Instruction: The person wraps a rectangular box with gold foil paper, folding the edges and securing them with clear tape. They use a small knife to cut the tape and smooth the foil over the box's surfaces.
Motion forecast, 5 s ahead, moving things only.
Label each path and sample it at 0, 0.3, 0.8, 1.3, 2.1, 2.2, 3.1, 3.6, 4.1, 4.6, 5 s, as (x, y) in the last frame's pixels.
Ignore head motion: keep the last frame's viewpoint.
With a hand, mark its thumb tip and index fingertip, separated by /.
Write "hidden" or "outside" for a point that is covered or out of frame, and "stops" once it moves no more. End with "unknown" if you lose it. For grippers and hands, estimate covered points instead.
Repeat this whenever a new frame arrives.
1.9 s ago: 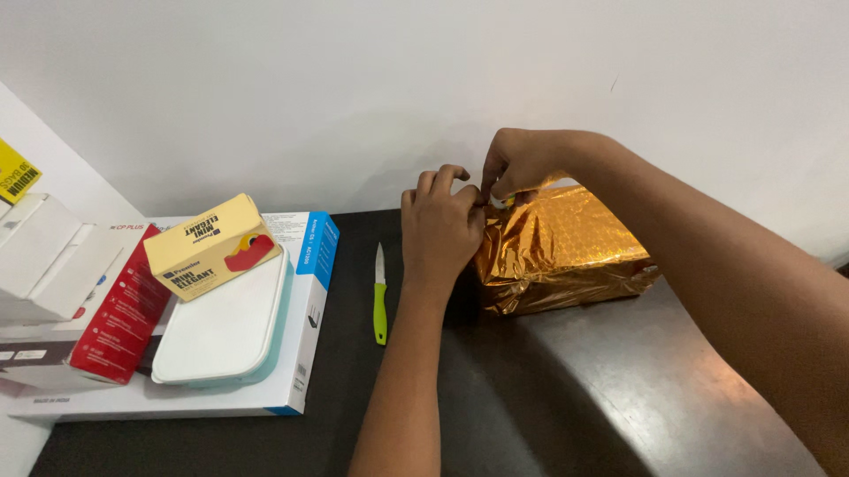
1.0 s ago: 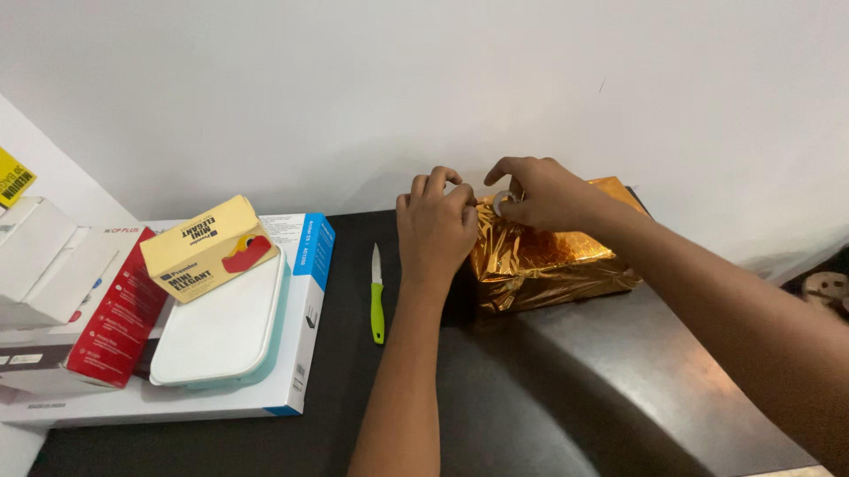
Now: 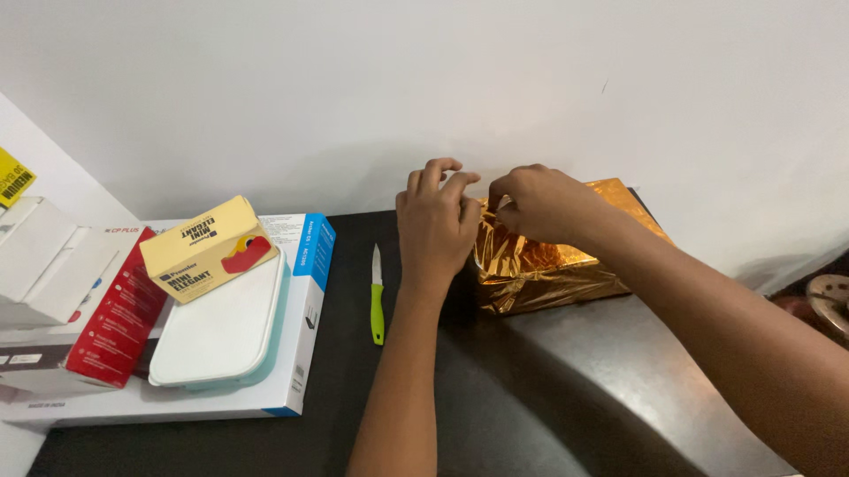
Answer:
small green-handled knife: (377, 294) (377, 294) (377, 294) (377, 294) (367, 292) (373, 281) (468, 210) (476, 210) (477, 213) stops
small roll of clear tape: (504, 204) (506, 202) (511, 206) (513, 205) (515, 205) (515, 205) (514, 204) (515, 205) (517, 203) stops
left hand: (465, 198)/(473, 183) (471, 211)/(482, 205) (473, 216)/(481, 210) (474, 215)/(482, 209) (362, 313)/(348, 310) (362, 296)/(349, 294) (461, 211)/(459, 206) (474, 207)/(474, 203) (474, 216)/(472, 214) (477, 218)/(474, 221) (486, 219)/(480, 217)
right hand: (510, 216)/(500, 213) (509, 214)/(498, 208) (504, 210)/(506, 192) (505, 207)/(514, 192) (515, 205)/(519, 187) (516, 204)/(518, 187) (512, 206)/(518, 189) (513, 206)/(519, 193) (518, 203)/(522, 190) (520, 202)/(524, 190) (525, 196)/(529, 187)

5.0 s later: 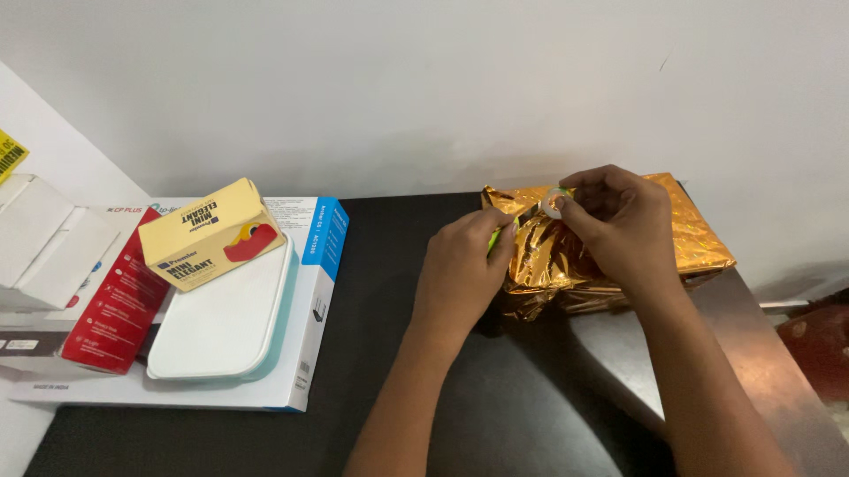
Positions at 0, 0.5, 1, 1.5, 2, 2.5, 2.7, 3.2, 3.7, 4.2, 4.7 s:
small green-handled knife: (511, 227) (425, 208) (427, 233) (431, 275) stops
small roll of clear tape: (556, 203) (577, 197) (566, 229) (543, 242) (540, 248) (540, 243) (542, 240) (538, 241) (544, 236) (540, 238) (541, 245)
left hand: (513, 225)/(506, 222) (418, 212)/(406, 198) (514, 229)/(506, 213) (549, 258)/(550, 226) (536, 244)/(545, 226) (545, 249)/(550, 228) (535, 243)/(539, 229) (530, 224)/(520, 224) (544, 245)/(544, 229) (539, 231)/(530, 229) (530, 224)/(522, 226)
right hand: (560, 200)/(565, 189) (579, 189)/(576, 175) (568, 221)/(561, 208) (552, 235)/(546, 226) (545, 234)/(543, 227) (546, 231)/(542, 226) (544, 231)/(541, 224) (542, 234)/(539, 228) (547, 232)/(544, 226) (544, 231)/(544, 227) (545, 238)/(537, 227)

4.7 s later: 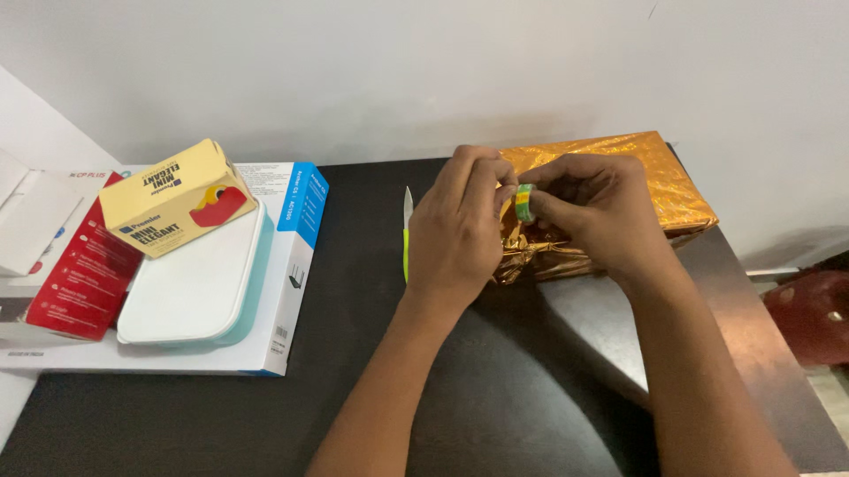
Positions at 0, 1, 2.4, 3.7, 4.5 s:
small roll of clear tape: (524, 203) (568, 180) (567, 171) (507, 162) (583, 145)
left hand: (512, 180)/(503, 182) (464, 204)/(469, 185) (476, 193)/(467, 171) (489, 199)/(471, 178) (493, 188)/(451, 166)
right hand: (529, 196)/(522, 185) (577, 171)/(569, 155) (575, 159)/(578, 141) (512, 151)/(525, 161) (591, 134)/(607, 143)

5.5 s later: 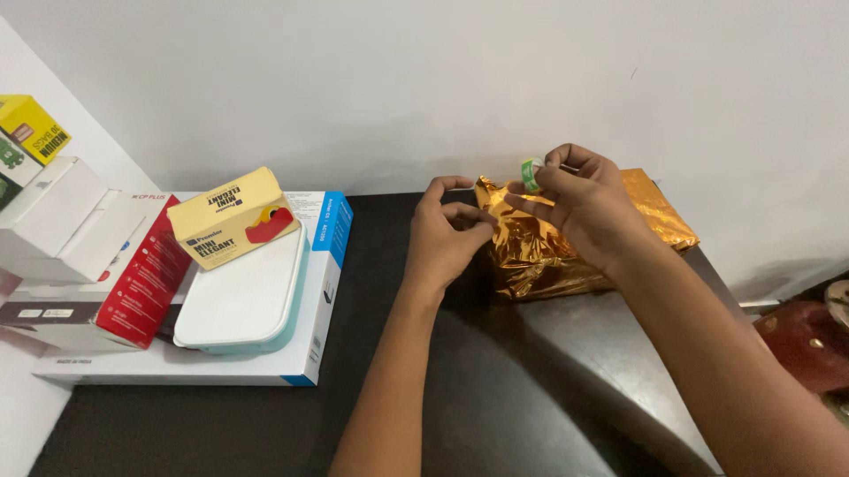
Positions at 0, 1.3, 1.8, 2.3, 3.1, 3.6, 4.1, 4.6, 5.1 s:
small roll of clear tape: (532, 176) (512, 204) (503, 210) (507, 212) (507, 215) (511, 210) (518, 216) (520, 213) (525, 216)
left hand: (492, 223)/(474, 185) (510, 241)/(483, 174) (504, 240)/(477, 216) (505, 237)/(490, 216) (504, 237)/(488, 222) (504, 237)/(486, 226) (507, 239)/(492, 224) (509, 242)/(499, 226) (506, 242)/(496, 232)
right hand: (535, 165)/(549, 174) (510, 209)/(497, 198) (502, 220)/(489, 203) (503, 220)/(496, 207) (506, 216)/(495, 210) (519, 218)/(500, 192) (523, 217)/(509, 209) (520, 220)/(524, 202) (530, 213)/(521, 201)

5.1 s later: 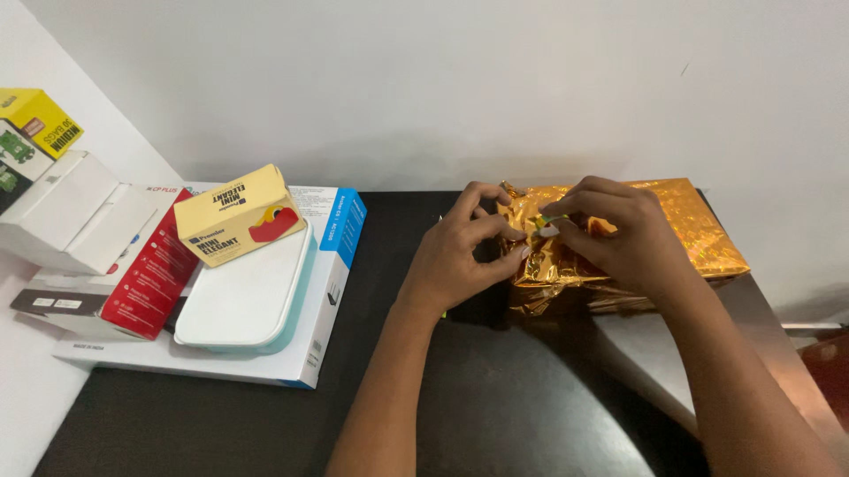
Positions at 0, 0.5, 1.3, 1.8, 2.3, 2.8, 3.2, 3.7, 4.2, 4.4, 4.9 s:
gold foil-wrapped box: (618, 245) (618, 245) (618, 245) (618, 245) (618, 245) (618, 245) (598, 248) (539, 257) (543, 236) (574, 240) (558, 251)
small green-handled knife: hidden (440, 271) (455, 199) (487, 219) (476, 213) (615, 171) (648, 185) (563, 155) (642, 170) (706, 197) (688, 173)
left hand: (525, 252)/(516, 241) (468, 237)/(439, 238) (450, 214)/(453, 247) (479, 219)/(493, 212) (477, 220)/(475, 234) (506, 226)/(506, 210) (515, 200)/(519, 199) (529, 346)/(492, 299) (561, 330)/(514, 246) (634, 345)/(570, 247) (598, 315)/(633, 268)
right hand: (554, 223)/(544, 209) (557, 224)/(544, 209) (551, 227)/(554, 210) (554, 222)/(561, 199) (568, 190)/(577, 194) (598, 172)/(576, 187) (653, 197)/(660, 211) (550, 161)/(534, 173) (641, 161)/(628, 174) (688, 181)/(682, 200) (676, 167)/(651, 187)

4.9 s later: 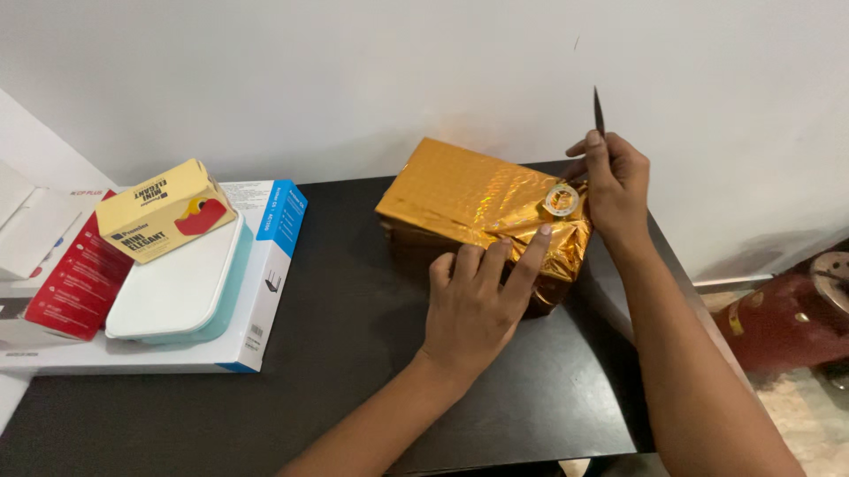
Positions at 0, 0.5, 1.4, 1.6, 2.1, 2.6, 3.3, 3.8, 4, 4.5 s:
gold foil-wrapped box: (483, 221) (446, 232) stops
small green-handled knife: (602, 140) (571, 168) (564, 194) (553, 203) (550, 207) (538, 207) (535, 207) (579, 163) (552, 165) (555, 177)
small roll of clear tape: (560, 200) (560, 200) (501, 186) (500, 183) (495, 183) (497, 185) (497, 187) (478, 168) (483, 169) (492, 183)
left hand: (525, 279)/(544, 230) (533, 248)/(505, 206) (496, 193)/(490, 177) (499, 187)/(501, 171) (492, 180)/(500, 168) (502, 182)/(496, 172) (500, 185)/(490, 178) (483, 162)/(489, 150) (482, 164)/(490, 149) (493, 174)/(499, 163)
right hand: (593, 136)/(576, 158) (572, 145)/(573, 147) (565, 201)/(557, 166) (549, 209)/(545, 188) (546, 213)/(542, 191) (544, 214)/(535, 192) (533, 216)/(528, 192) (541, 167)/(535, 148) (499, 192)/(504, 156) (509, 190)/(509, 172)

